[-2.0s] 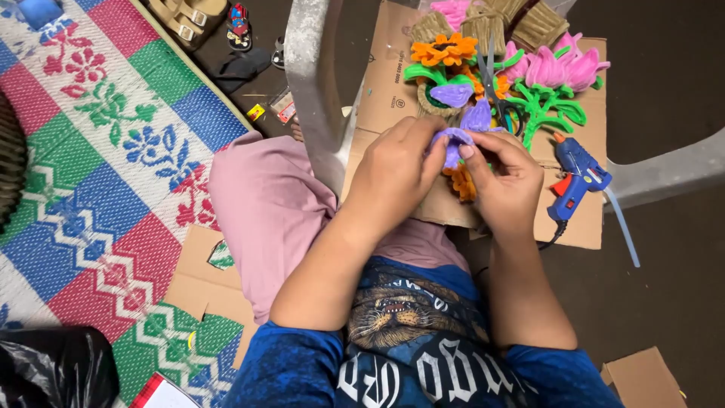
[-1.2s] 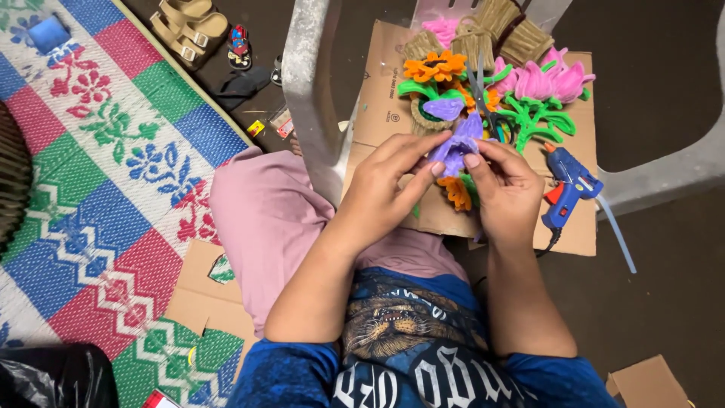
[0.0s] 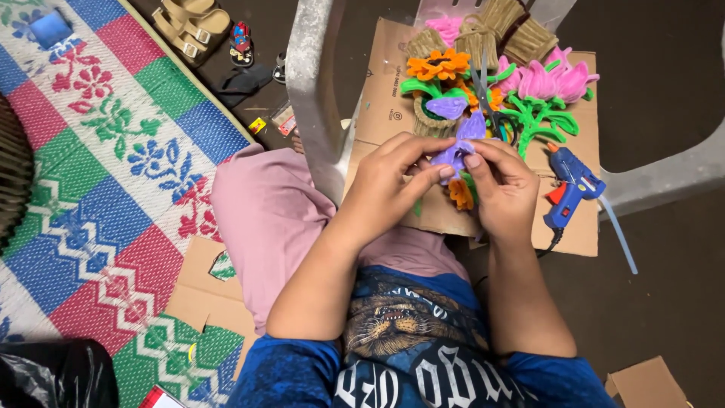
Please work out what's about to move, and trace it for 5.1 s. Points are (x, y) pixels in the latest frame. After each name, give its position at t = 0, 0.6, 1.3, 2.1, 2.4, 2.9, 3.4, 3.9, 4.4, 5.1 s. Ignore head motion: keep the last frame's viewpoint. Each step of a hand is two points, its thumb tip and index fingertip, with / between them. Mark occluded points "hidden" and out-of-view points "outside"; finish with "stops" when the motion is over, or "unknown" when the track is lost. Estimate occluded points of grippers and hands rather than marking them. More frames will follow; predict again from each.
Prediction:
purple pipe-cleaner flower: (453, 159) (449, 166) (447, 168) (443, 162) (453, 149) (470, 157) (469, 156) (468, 162) stops
left hand: (446, 171)/(450, 141) (451, 165)/(451, 138) (451, 167)/(451, 143) (441, 154)/(435, 137) (444, 164)/(443, 132) (442, 174)/(459, 160) (446, 174)/(458, 159) (447, 171)/(449, 160) (442, 165)/(446, 154) (440, 164)/(447, 154)
right hand: (465, 157)/(466, 148) (462, 160)/(461, 151) (457, 165)/(462, 153) (453, 160)/(454, 148) (463, 154)/(469, 142) (481, 166)/(486, 167) (480, 164)/(484, 164) (475, 162)/(486, 164) (477, 161)/(486, 151) (481, 158)/(492, 153)

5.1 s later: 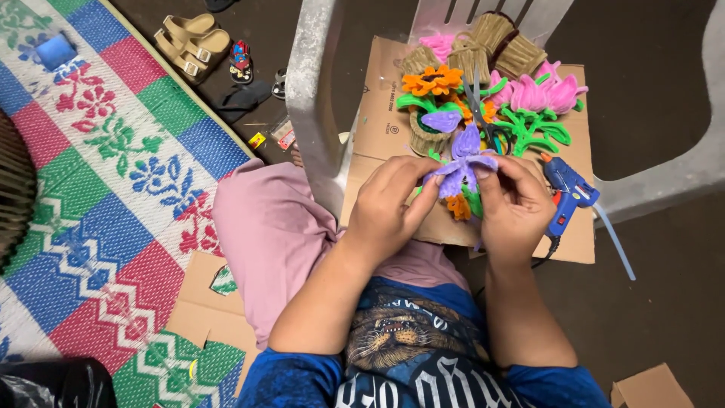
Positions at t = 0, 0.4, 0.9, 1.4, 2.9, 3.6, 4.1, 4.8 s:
purple pipe-cleaner flower: (460, 173) (455, 177) (447, 176) (442, 171) (447, 188) (436, 170) (431, 168) (428, 166)
purple pipe-cleaner petal: (466, 141) (466, 141) (466, 141) (466, 141) (466, 141) (466, 141) (468, 142) (500, 130)
left hand: (435, 174)/(441, 165) (436, 176)/(442, 166) (440, 173)/(445, 160) (438, 172)/(444, 148) (448, 196)/(449, 169) (430, 182)/(427, 155) (430, 178)/(425, 154) (426, 176)/(421, 151)
right hand: (475, 167)/(486, 162) (461, 172)/(468, 165) (458, 173)/(460, 163) (457, 168)/(456, 155) (459, 180)/(461, 174) (542, 146)/(558, 124) (478, 156)/(475, 148) (522, 133)/(520, 123)

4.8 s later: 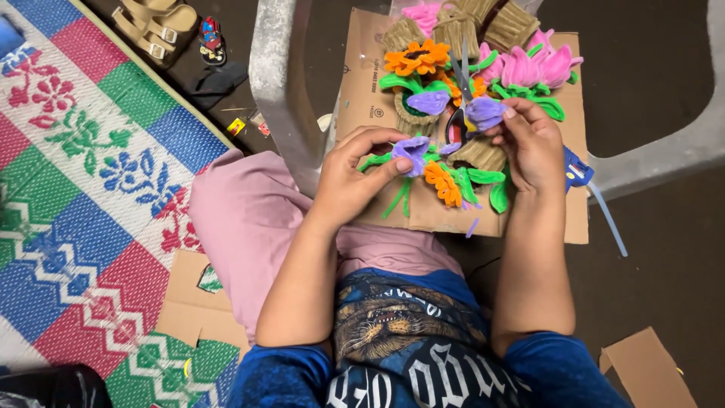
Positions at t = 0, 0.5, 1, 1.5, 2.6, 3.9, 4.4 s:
purple pipe-cleaner petal: (485, 111) (445, 124) (445, 124) (445, 124) (445, 124) (480, 109) (469, 107)
purple pipe-cleaner petal: hidden hidden (470, 127) (457, 140) (444, 133) stops
right hand: (508, 112)/(506, 101) (454, 146)/(454, 140) (503, 114)/(497, 106) (469, 140)/(474, 124) (496, 122)/(494, 119) (506, 108)/(503, 99) (465, 127)/(468, 115)

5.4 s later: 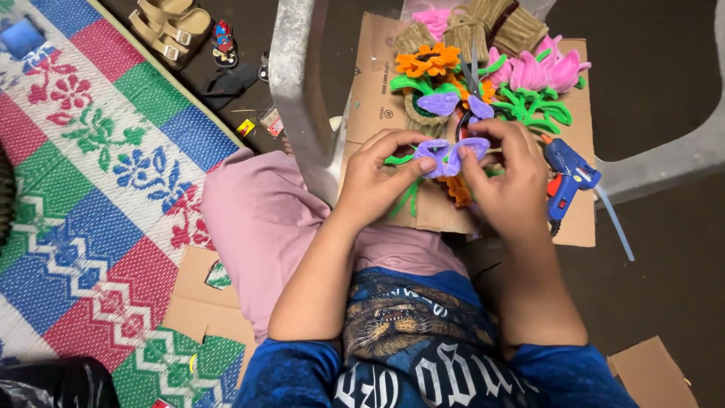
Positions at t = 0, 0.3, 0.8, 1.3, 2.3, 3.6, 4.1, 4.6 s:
purple pipe-cleaner flower: (436, 158) (436, 160) (436, 160) (439, 165) (446, 177) (416, 159) stops
purple pipe-cleaner petal: (472, 147) (465, 150) (453, 158) (458, 162) (459, 173) (453, 137) stops
left hand: (432, 164)/(427, 139) (433, 164)/(429, 141) (431, 159)/(428, 140) (433, 165)/(430, 142) (443, 181)/(440, 152) (416, 160)/(410, 140) stops
right hand: (465, 149)/(475, 129) (460, 146)/(462, 136) (457, 169)/(456, 150) (458, 177)/(467, 158) (465, 185)/(467, 174) (471, 143)/(482, 134) (509, 132)/(504, 119) (477, 145)/(489, 128)

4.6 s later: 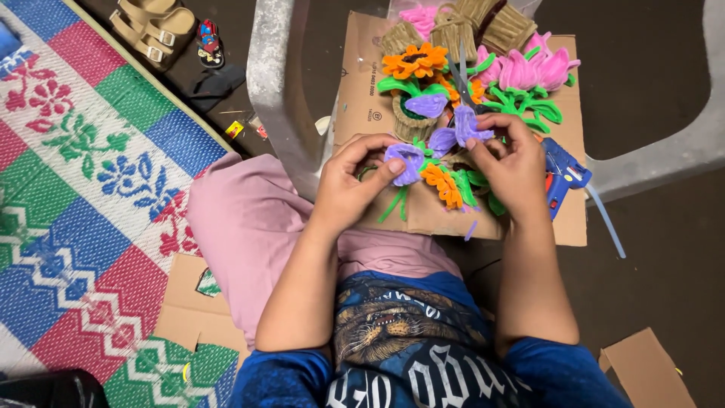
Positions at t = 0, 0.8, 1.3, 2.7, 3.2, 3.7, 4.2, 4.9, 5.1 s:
purple pipe-cleaner flower: (403, 162) (400, 160) (400, 159) (402, 162) (404, 163) (416, 168) (421, 164) (422, 170) (426, 168)
orange pipe-cleaner sunflower in brown pot: (457, 181) (457, 181) (457, 181) (516, 89) (493, 79) stops
purple pipe-cleaner petal: (467, 125) (448, 130) stops
small purple pipe-cleaner petal: hidden (486, 117) (503, 112) (484, 149) (473, 145) (475, 133) (429, 164) (436, 172) (429, 174)
left hand: (404, 164)/(397, 143) (401, 161)/(395, 142) (400, 161)/(393, 140) (397, 167)/(396, 144) (405, 165)/(399, 143) (416, 170)/(411, 147) (418, 168)/(412, 144) (423, 173)/(418, 147) (423, 173)/(418, 147)
right hand: (469, 145)/(480, 127) (491, 127)/(496, 116) (510, 109)/(512, 106) (551, 93)/(544, 109) (474, 150)/(473, 136) (489, 139)/(497, 136) (445, 173)/(453, 160) (457, 175)/(463, 159) (445, 178)/(448, 164)

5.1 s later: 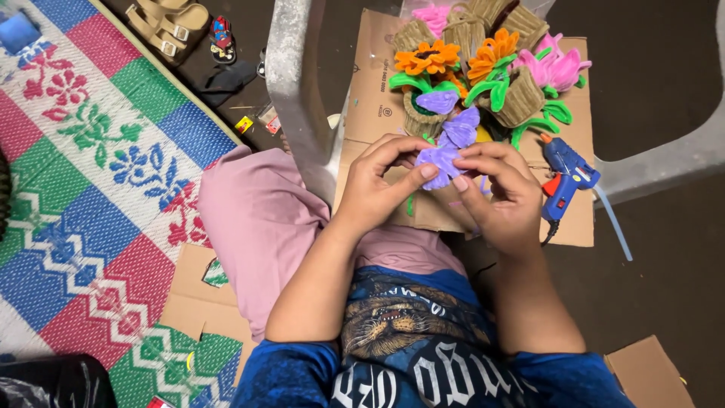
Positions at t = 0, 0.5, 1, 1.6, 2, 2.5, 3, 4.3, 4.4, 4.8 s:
blue hot glue gun: (569, 172) (569, 172) (569, 172) (569, 172) (569, 172) (569, 172) (569, 172) (635, 175) (663, 179) (599, 198)
small purple pipe-cleaner petal: (450, 162) (446, 159) (444, 162) (445, 160) (439, 156) (463, 153) (452, 165) hidden hidden hidden
left hand: (434, 169)/(429, 145) (436, 163)/(430, 142) (437, 168)/(430, 144) (436, 163)/(430, 143) (429, 150)/(428, 136) (425, 148)/(427, 136) (414, 147)/(419, 132) (437, 153)/(435, 135) (436, 159)/(437, 136) (423, 163)/(424, 141)
right hand: (455, 176)/(459, 162) (458, 170)/(459, 156) (453, 175)/(458, 160) (462, 168)/(456, 159) (452, 162)/(450, 152) (483, 150)/(483, 138) (462, 169)/(458, 157) (614, 198)/(598, 195) (626, 206)/(600, 182) (522, 211)/(523, 183)

